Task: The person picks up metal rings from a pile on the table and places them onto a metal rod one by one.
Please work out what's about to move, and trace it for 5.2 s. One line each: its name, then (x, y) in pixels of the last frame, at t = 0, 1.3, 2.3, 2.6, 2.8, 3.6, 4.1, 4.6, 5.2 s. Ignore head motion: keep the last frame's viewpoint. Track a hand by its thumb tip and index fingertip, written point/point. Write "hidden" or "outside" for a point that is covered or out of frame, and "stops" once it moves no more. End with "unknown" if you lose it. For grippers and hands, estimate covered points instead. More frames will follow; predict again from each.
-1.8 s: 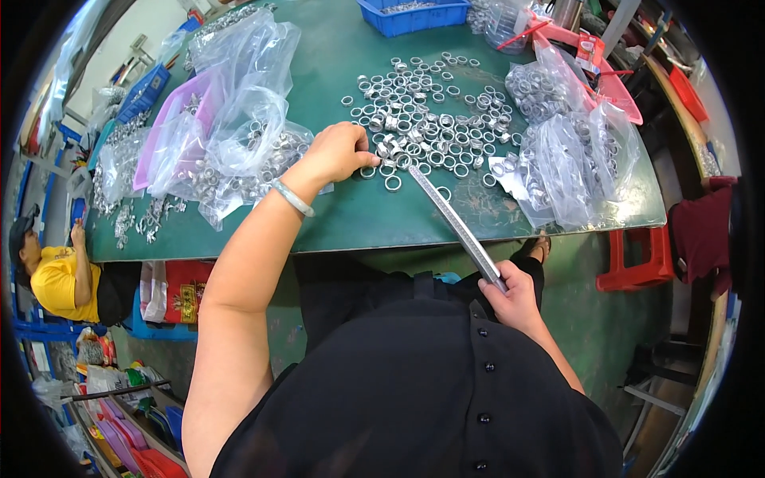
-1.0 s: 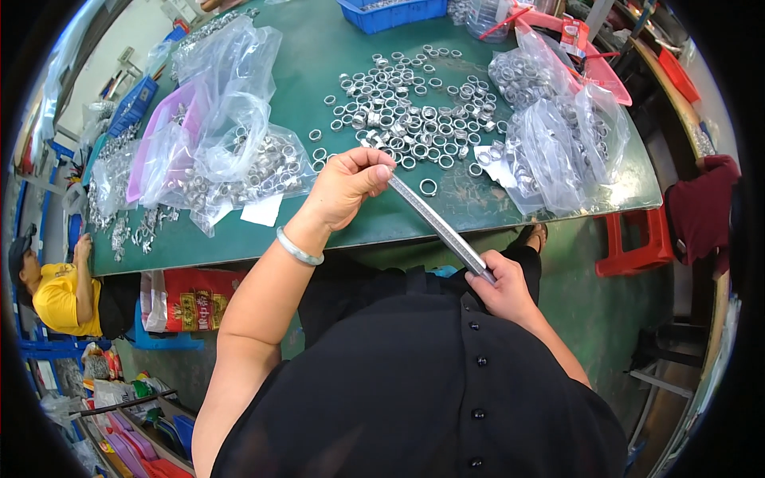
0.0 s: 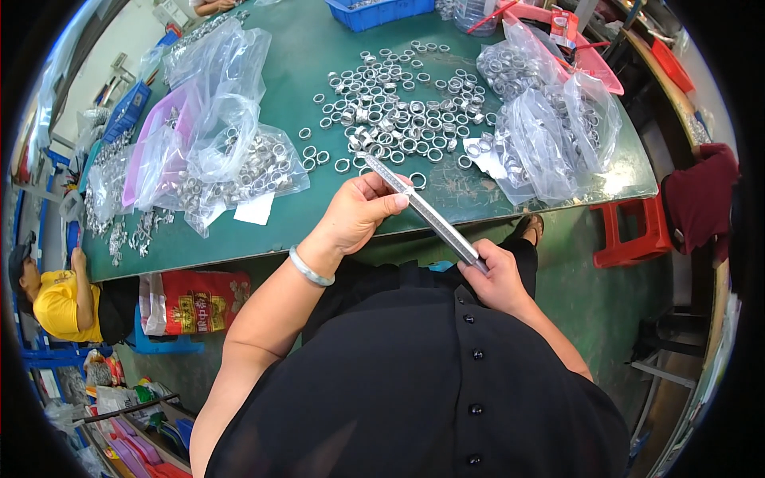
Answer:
tapered metal ring-sizing rod: (426, 212) (442, 224) (444, 221) (438, 211) (436, 212) (423, 219) (432, 216) (435, 217) (426, 216)
silver metal ring: (408, 194) (355, 157) (396, 165) (418, 185) (416, 186) (313, 152) hidden hidden hidden
left hand: (404, 200)/(408, 182) (354, 151)/(360, 141) (392, 166)/(393, 149) (412, 187)/(407, 153) (412, 191)/(408, 156) (315, 163)/(306, 131) (147, 141)/(131, 138) (260, 135)/(262, 116) (358, 159)/(368, 149)

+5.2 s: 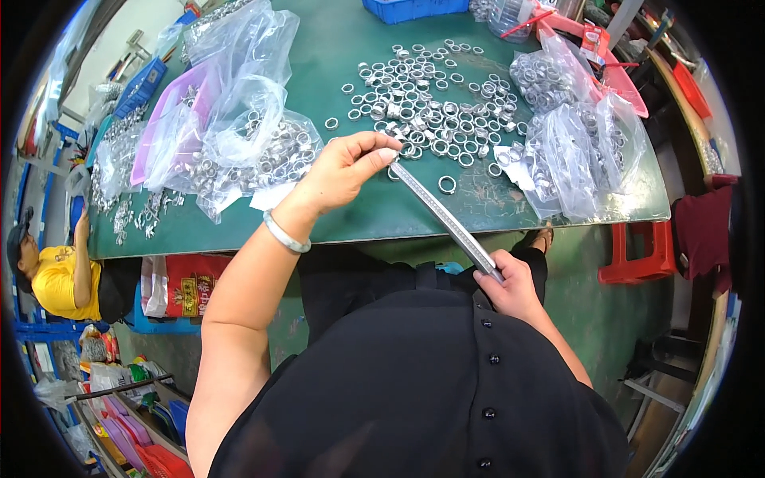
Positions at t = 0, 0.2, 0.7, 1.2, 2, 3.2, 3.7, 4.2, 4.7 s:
tapered metal ring-sizing rod: (448, 220) (448, 218) (448, 218) (450, 223) (464, 216) (446, 224) stops
silver metal ring: (393, 159) (423, 188) (427, 193) (314, 137) hidden hidden hidden hidden hidden
silver metal ring: (395, 172) (395, 172) (395, 172) (395, 172) (395, 172) (444, 220) (446, 217) (447, 216) (387, 168)
left hand: (387, 156)/(398, 146) (419, 187)/(418, 154) (426, 204)/(422, 172) (316, 140)/(309, 130) (354, 162)/(347, 145) (440, 227)/(431, 165) (441, 226)/(435, 168) (449, 224)/(452, 205) (387, 169)/(399, 164)

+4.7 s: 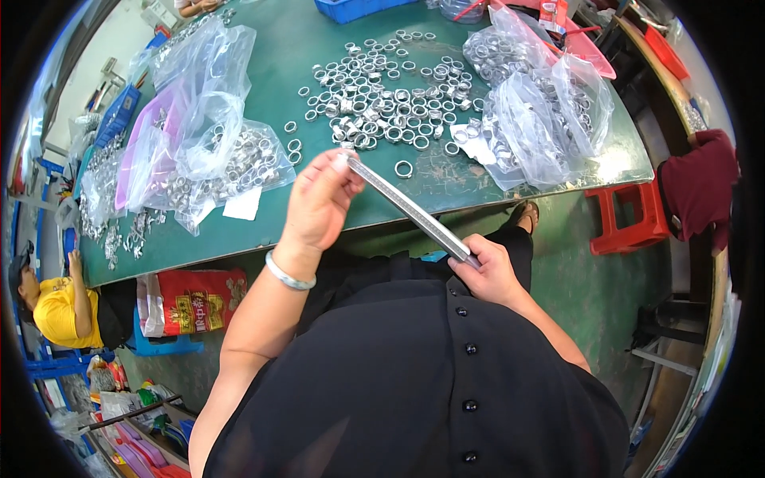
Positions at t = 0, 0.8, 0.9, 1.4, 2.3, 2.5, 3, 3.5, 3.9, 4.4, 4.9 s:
tapered metal ring-sizing rod: (414, 210) (431, 204) (431, 204) (414, 210) (412, 209) (413, 209) (414, 209) (443, 207) (453, 206) (427, 195) (424, 197)
silver metal ring: (343, 161) (358, 153) (356, 149) (414, 209) (414, 211) (414, 211) (418, 213) (341, 187) (373, 155) (409, 200) (405, 203)
silver metal ring: (403, 168) (403, 168) (403, 168) (403, 168) (403, 168) (403, 168) (403, 168) (403, 168) (399, 158) (441, 204) (437, 206)
left hand: (341, 161)/(352, 155) (360, 158)/(356, 151) (356, 156)/(356, 147) (406, 207)/(414, 194) (413, 222)/(417, 200) (414, 224)/(419, 201) (418, 225)/(420, 201) (355, 165)/(365, 146) (400, 163)/(398, 151) (437, 214)/(441, 197) (437, 216)/(439, 195)
right hand: (452, 262)/(460, 257) (462, 258)/(469, 256) (462, 259)/(469, 256) (454, 260)/(462, 255) (453, 260)/(460, 255) (452, 260)/(460, 255) (453, 262)/(459, 255) (468, 264)/(476, 261) (474, 263)/(483, 263) (460, 254)/(468, 250) (459, 255)/(466, 250)

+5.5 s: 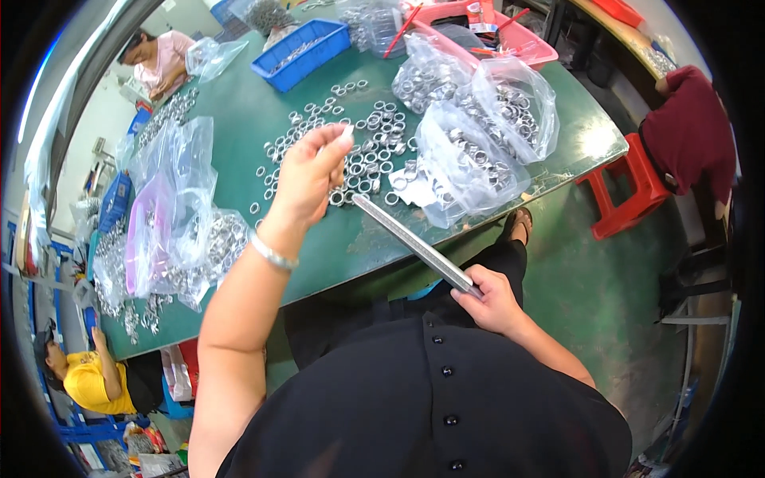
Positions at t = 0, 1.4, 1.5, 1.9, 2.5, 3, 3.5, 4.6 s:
tapered metal ring-sizing rod: (418, 246) (454, 242) (447, 239) (429, 243) (400, 251) (401, 253) (402, 252) (427, 238)
silver metal ring: hidden (383, 167) (374, 187) (362, 186) (372, 242) (374, 242) (343, 220) hidden
left hand: (349, 136)/(353, 130) (380, 177)/(387, 160) (375, 193)/(384, 178) (349, 180)/(355, 181) (373, 253)/(363, 201) (373, 254)/(366, 205) (346, 223)/(341, 191) (374, 209)/(364, 205)
right hand: (456, 292)/(464, 288) (479, 294)/(488, 294) (473, 293)/(483, 293) (458, 296)/(467, 296) (439, 299)/(447, 295) (439, 299)/(447, 295) (439, 299)/(448, 294) (454, 292)/(463, 292)

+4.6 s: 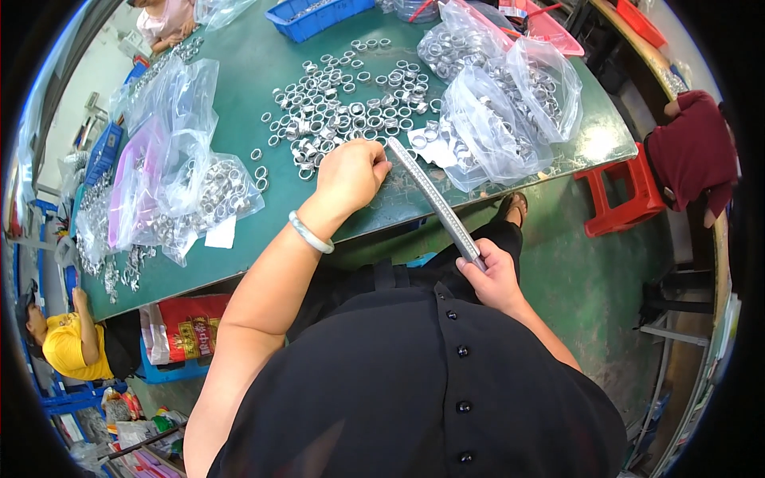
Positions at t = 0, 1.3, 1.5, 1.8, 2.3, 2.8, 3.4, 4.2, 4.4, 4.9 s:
tapered metal ring-sizing rod: (439, 203) (446, 197) (447, 197) (436, 198) (424, 196) (426, 198) (447, 213) (434, 213) (439, 211) (426, 209)
silver metal ring: hidden hidden hidden hidden (383, 192) (387, 195) (363, 153) (329, 96) (227, 118) hidden
silver metal ring: hidden hidden (392, 119) (416, 172) (420, 191) (423, 193) (531, 61) hidden hidden hidden
left hand: (388, 166)/(378, 161) (396, 150)/(403, 135) (397, 127)/(396, 127) (414, 177)/(416, 171) (418, 204)/(420, 188) (416, 197)/(420, 184) (535, 76)/(526, 52) (317, 84)/(344, 81) (227, 115)/(239, 99) (228, 161)/(222, 147)

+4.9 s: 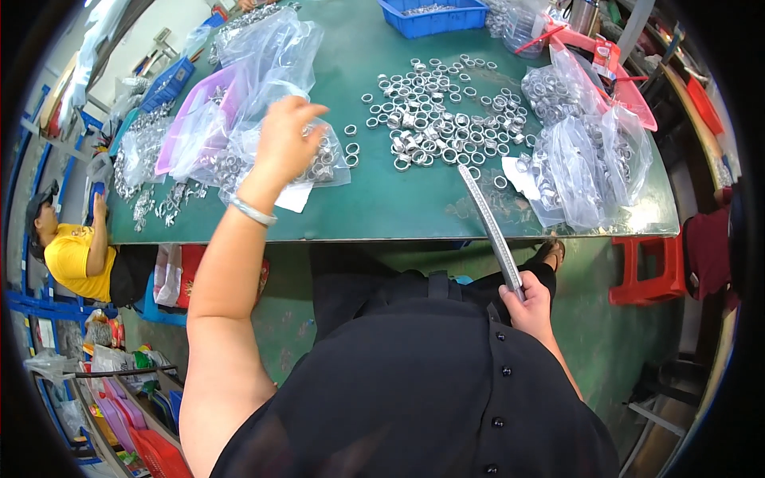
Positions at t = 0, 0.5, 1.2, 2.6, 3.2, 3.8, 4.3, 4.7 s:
tapered metal ring-sizing rod: (494, 232) (488, 230) (469, 241) (473, 221) (479, 221) (458, 222) (456, 225) (457, 229)
silver metal ring: hidden (383, 168) (425, 180) (353, 170) hidden hidden hidden hidden
silver metal ring: hidden hidden hidden hidden (408, 176) (458, 218) (456, 220) (400, 165)
left hand: (320, 126)/(318, 111) (377, 176)/(381, 163) (422, 183)/(430, 168) (356, 161)/(362, 147) (409, 178)/(403, 176) (454, 225)/(451, 173) (454, 225)/(452, 178) (403, 169)/(407, 142)
right hand: (503, 288)/(510, 290) (499, 287)/(507, 288) (490, 291)/(499, 288) (490, 282)/(498, 280) (494, 281)/(501, 282) (483, 281)/(491, 278) (483, 284)/(491, 280) (485, 287)/(493, 283)

